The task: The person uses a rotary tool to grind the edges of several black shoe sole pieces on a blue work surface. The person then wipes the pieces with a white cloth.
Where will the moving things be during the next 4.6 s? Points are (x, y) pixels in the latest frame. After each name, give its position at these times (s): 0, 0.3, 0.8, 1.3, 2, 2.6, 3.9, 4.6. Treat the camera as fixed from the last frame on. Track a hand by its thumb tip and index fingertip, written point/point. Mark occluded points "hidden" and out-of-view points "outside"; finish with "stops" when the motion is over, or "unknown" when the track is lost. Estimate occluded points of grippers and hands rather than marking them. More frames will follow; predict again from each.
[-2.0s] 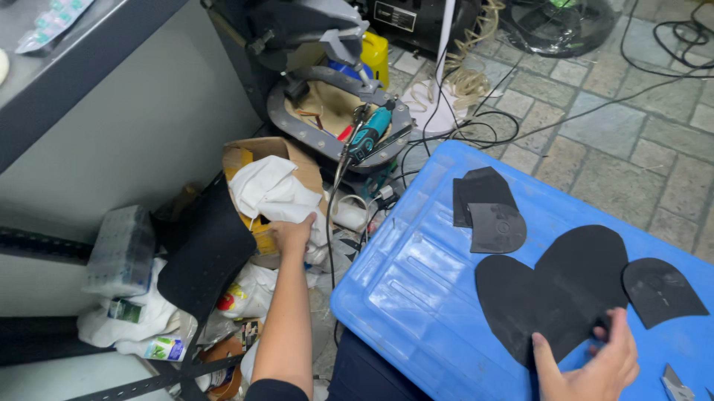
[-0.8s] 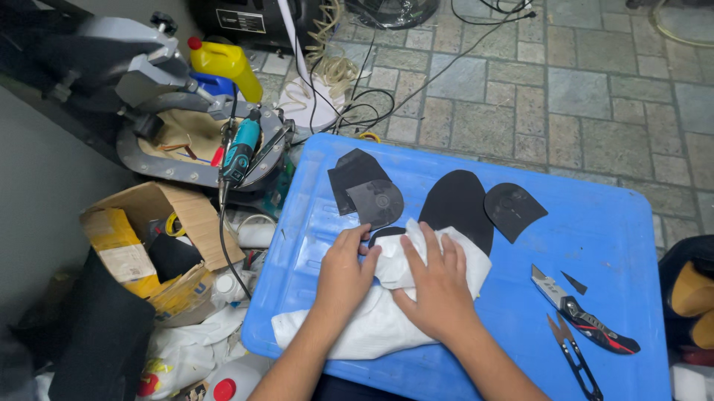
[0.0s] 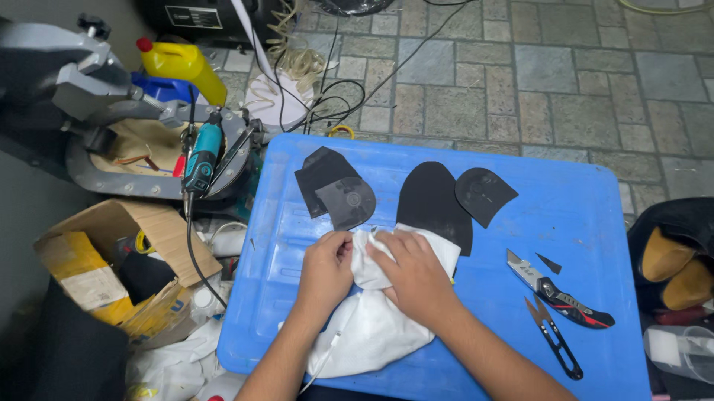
white cloth: (374, 312) (386, 342) (401, 326) (431, 344) (391, 332) (444, 280) (413, 288) (363, 253)
black half-sole piece: (393, 259) (404, 266) (361, 305) (388, 285) (367, 260) (329, 295) stops
black half-sole piece: (433, 205) (433, 205) (433, 205) (433, 205) (433, 205) (434, 180) (412, 206) (452, 250)
left hand: (355, 248)/(354, 238) (360, 247)/(358, 237) (357, 243)/(359, 233) (362, 237)/(359, 230) (352, 251)/(363, 229) (413, 197)/(427, 170) (427, 265)/(421, 237) (356, 208)/(357, 198)
right hand: (389, 286)/(373, 251) (427, 342)/(408, 302) (387, 307)/(370, 264) (437, 336)/(435, 309) (401, 313)/(382, 285) (425, 230)/(430, 194) (442, 202)/(432, 186) (466, 210)/(459, 202)

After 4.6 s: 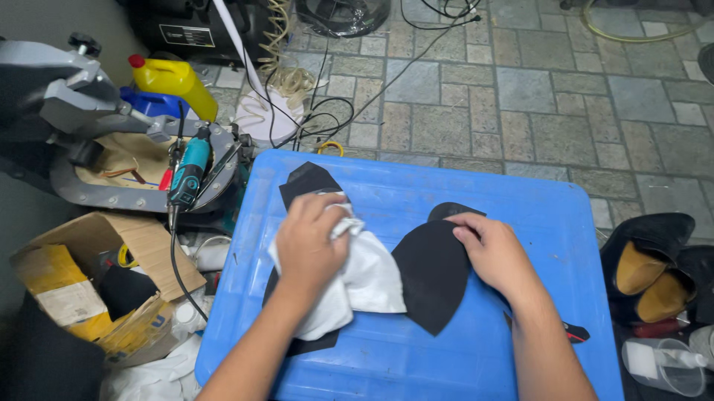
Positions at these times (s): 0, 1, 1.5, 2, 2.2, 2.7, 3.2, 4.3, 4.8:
white cloth: (348, 273) (356, 289) (436, 303) (376, 238) (332, 247) (326, 321) (360, 324) (307, 295) (348, 304)
black half-sole piece: (432, 274) (422, 326) stops
black rounded heel piece: (455, 212) (454, 248) (440, 269) (423, 296) (446, 282) (442, 276) (436, 274) (492, 230) (492, 230)
black rounded heel piece: (335, 215) (335, 215) (335, 215) (335, 215) (335, 215) (335, 215) (335, 215) (337, 217) (370, 242)
left hand: (343, 228)/(344, 218) (372, 277)/(372, 239) (457, 275)/(442, 259) (370, 181)/(361, 170) (329, 191)/(320, 186) (372, 296)/(375, 253) (416, 300)/(418, 237) (334, 255)/(312, 201) (353, 247)/(336, 236)
right hand: (453, 232)/(446, 223) (445, 269)/(450, 218) (459, 247)/(419, 231) (464, 265)/(402, 263) (488, 258)/(426, 248) (460, 272)/(448, 254) (466, 276)/(447, 256) (365, 259)/(354, 222) (347, 250)/(328, 231)

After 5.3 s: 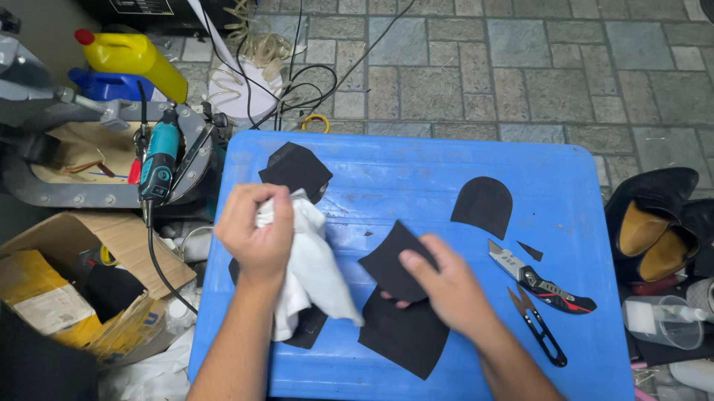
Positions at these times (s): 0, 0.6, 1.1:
white cloth: (303, 262) (285, 267) (259, 262)
black rounded heel piece: (399, 263) (489, 240) (489, 240)
black and red utility knife: (541, 283) (520, 269) (617, 260)
left hand: (284, 188)/(277, 193) (289, 194)/(281, 195) (213, 186)/(204, 197)
right hand: (408, 257)/(404, 250) (515, 290)/(525, 252) (597, 264)/(621, 248)

